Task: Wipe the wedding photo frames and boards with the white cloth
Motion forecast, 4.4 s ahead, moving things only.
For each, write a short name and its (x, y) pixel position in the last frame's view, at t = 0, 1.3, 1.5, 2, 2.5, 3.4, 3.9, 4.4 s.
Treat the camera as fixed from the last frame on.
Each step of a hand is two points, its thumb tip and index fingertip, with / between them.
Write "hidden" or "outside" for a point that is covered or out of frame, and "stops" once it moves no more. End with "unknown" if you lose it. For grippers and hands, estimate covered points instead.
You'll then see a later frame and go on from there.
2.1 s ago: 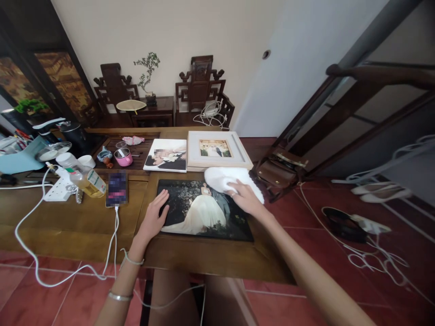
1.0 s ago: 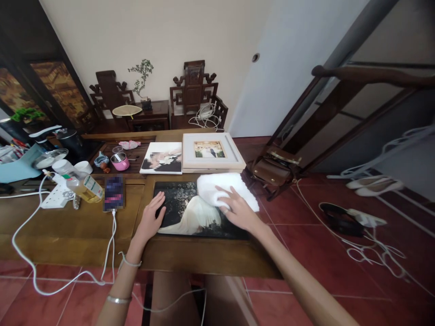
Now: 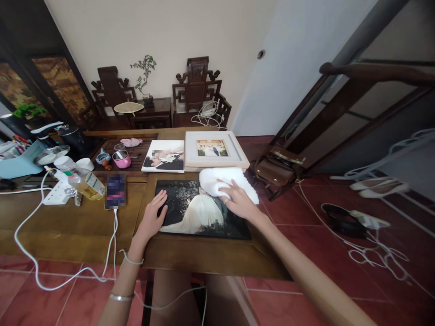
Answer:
white cloth: (228, 185) (240, 237) (236, 227) (223, 188) (230, 226) (219, 221) (213, 185) (217, 220)
right hand: (224, 197)/(215, 195) (242, 264)/(234, 267) (239, 254)/(231, 256) (219, 203)/(211, 202) (233, 252)/(227, 255) (225, 247)/(217, 250) (207, 199)/(199, 197) (218, 245)/(209, 245)

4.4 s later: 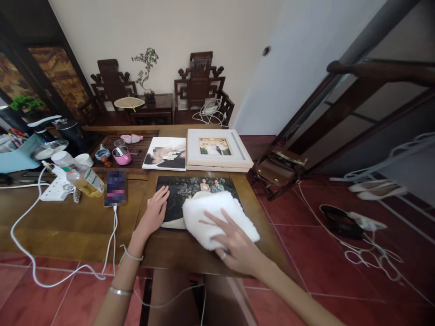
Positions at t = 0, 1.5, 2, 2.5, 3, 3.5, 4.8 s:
white cloth: (218, 220) (207, 180) (207, 229) (199, 181) (204, 221) (187, 200) (232, 180)
right hand: (220, 245)/(210, 245) (198, 192)/(192, 188) (207, 258)/(194, 256) (190, 194)/(183, 189) (207, 247)/(194, 245) (182, 226)/(171, 222) (224, 187)/(218, 183)

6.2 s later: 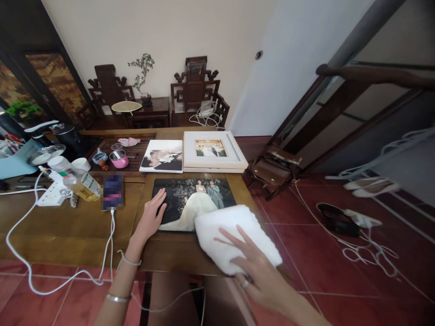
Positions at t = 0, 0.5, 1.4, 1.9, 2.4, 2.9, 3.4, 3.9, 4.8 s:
white cloth: (235, 238) (226, 186) (234, 215) (227, 187) (224, 223) (215, 189) (218, 230) (210, 186) (201, 182)
right hand: (238, 268)/(231, 270) (224, 197)/(218, 199) (237, 235)/(238, 242) (223, 201)/(216, 201) (228, 247)/(218, 247) (209, 204)/(201, 202) (216, 254)/(204, 252) (203, 197)/(195, 196) (193, 191)/(187, 189)

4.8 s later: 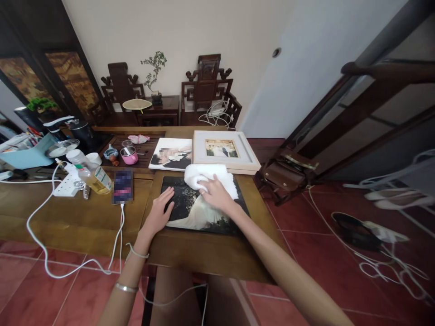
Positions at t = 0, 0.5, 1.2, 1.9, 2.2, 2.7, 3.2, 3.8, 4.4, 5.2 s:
white cloth: (211, 181) (209, 230) (204, 217) (199, 194) (202, 226) (188, 182) (239, 183) (238, 217) (241, 204) (233, 181)
left hand: (174, 203)/(178, 192) (174, 202)/(178, 191) (172, 200)/(176, 190) (167, 198)/(170, 185) (169, 200)/(173, 187) (173, 202)/(176, 191) stops
right hand: (202, 190)/(195, 188) (211, 259)/(199, 257) (199, 243)/(186, 237) (188, 209)/(181, 203) (204, 254)/(193, 253) (181, 185)/(173, 184) (234, 189)/(227, 191) (242, 242)/(237, 246) (239, 223)/(232, 224) (228, 189)/(221, 190)

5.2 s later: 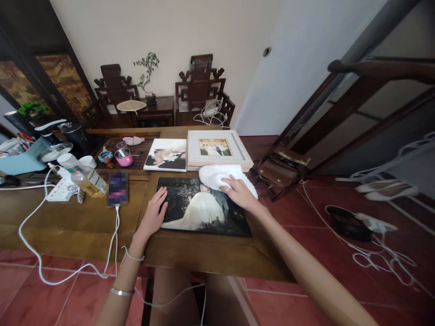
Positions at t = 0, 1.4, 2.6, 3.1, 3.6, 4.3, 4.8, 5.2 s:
white cloth: (227, 180) (227, 237) (221, 212) (212, 194) (212, 210) (206, 231) (197, 180) (203, 221)
right hand: (222, 188)/(215, 190) (232, 268)/(222, 270) (217, 232)/(207, 229) (205, 211)/(196, 207) (205, 228)/(195, 224) (204, 257)/(192, 254) (187, 191)/(182, 186) (198, 246)/(187, 242)

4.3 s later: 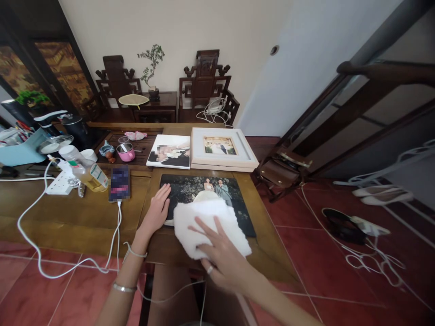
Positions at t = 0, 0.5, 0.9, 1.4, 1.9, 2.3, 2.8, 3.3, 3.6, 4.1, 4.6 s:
white cloth: (209, 229) (200, 178) (206, 219) (202, 187) (194, 226) (215, 197) (197, 177) (240, 199) (241, 229) (232, 181) (238, 238)
right hand: (208, 255)/(195, 252) (190, 188)/(184, 184) (200, 244)/(190, 239) (193, 202)/(186, 196) (191, 258)/(181, 256) (207, 210)/(199, 208) (192, 186)/(186, 181) (235, 214)/(230, 216) (244, 254)/(238, 259) (225, 189)/(218, 187) (242, 265)/(234, 269)

